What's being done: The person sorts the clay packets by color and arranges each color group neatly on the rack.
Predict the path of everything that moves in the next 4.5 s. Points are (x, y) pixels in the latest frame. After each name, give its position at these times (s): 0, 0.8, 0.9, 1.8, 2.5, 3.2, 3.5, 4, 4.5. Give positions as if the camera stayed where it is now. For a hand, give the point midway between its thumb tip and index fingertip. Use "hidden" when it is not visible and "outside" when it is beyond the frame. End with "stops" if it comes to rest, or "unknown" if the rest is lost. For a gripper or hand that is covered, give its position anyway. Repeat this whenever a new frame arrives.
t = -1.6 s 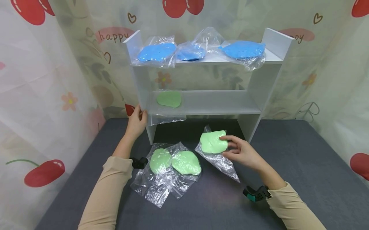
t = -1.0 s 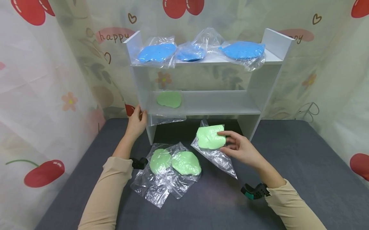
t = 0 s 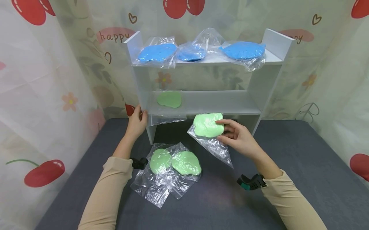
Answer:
green clay packet: (209, 127) (209, 115) (210, 115) (208, 108) (203, 106) (199, 103) (198, 102) (194, 101) (192, 101)
right hand: (216, 130) (215, 119) (215, 118) (211, 111) (206, 108) (202, 105) (200, 105) (196, 105) (193, 105)

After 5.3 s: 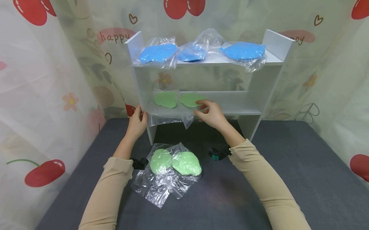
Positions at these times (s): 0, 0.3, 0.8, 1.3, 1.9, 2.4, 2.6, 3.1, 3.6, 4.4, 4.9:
right hand: (194, 108) (196, 110) (198, 120) (199, 132) (198, 145) (196, 152) (196, 154) (194, 158) (192, 161) (191, 160) (192, 156)

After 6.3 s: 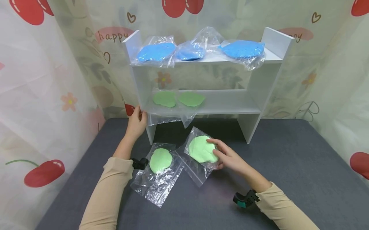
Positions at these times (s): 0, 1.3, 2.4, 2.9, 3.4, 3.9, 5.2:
green clay packet: (203, 150) (217, 138) (231, 121) (238, 112) (233, 107) (227, 103) (215, 101)
right hand: (208, 145) (228, 136) (245, 120) (252, 113) (245, 107) (236, 104) (223, 105)

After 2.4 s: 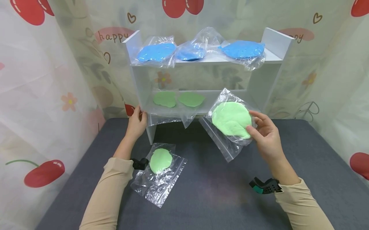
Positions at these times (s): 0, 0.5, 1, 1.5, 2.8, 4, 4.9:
green clay packet: (231, 121) (238, 112) (233, 108) (227, 103) (216, 102) (219, 102) (219, 102)
right hand: (246, 120) (253, 113) (245, 108) (236, 105) (223, 106) (215, 127) (186, 156)

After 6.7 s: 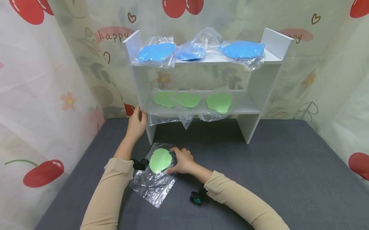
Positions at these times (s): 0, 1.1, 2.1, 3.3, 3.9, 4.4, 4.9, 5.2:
green clay packet: (160, 162) (165, 165) (181, 161) (193, 156) (195, 157) (198, 153) (205, 148) (209, 141)
right hand: (169, 158) (175, 158) (190, 153) (202, 149) (205, 149) (210, 146) (217, 142) (222, 136)

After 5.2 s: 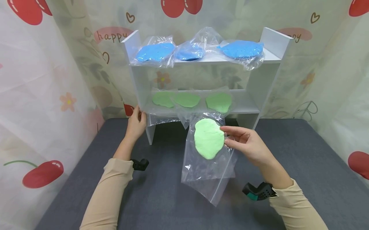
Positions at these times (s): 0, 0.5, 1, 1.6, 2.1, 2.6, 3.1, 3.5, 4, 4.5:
green clay packet: (209, 141) (214, 130) (225, 118) (238, 107) (245, 99) (246, 98) (242, 99) stops
right hand: (222, 136) (227, 126) (238, 115) (251, 106) (257, 99) (255, 97) (252, 101) (245, 106) stops

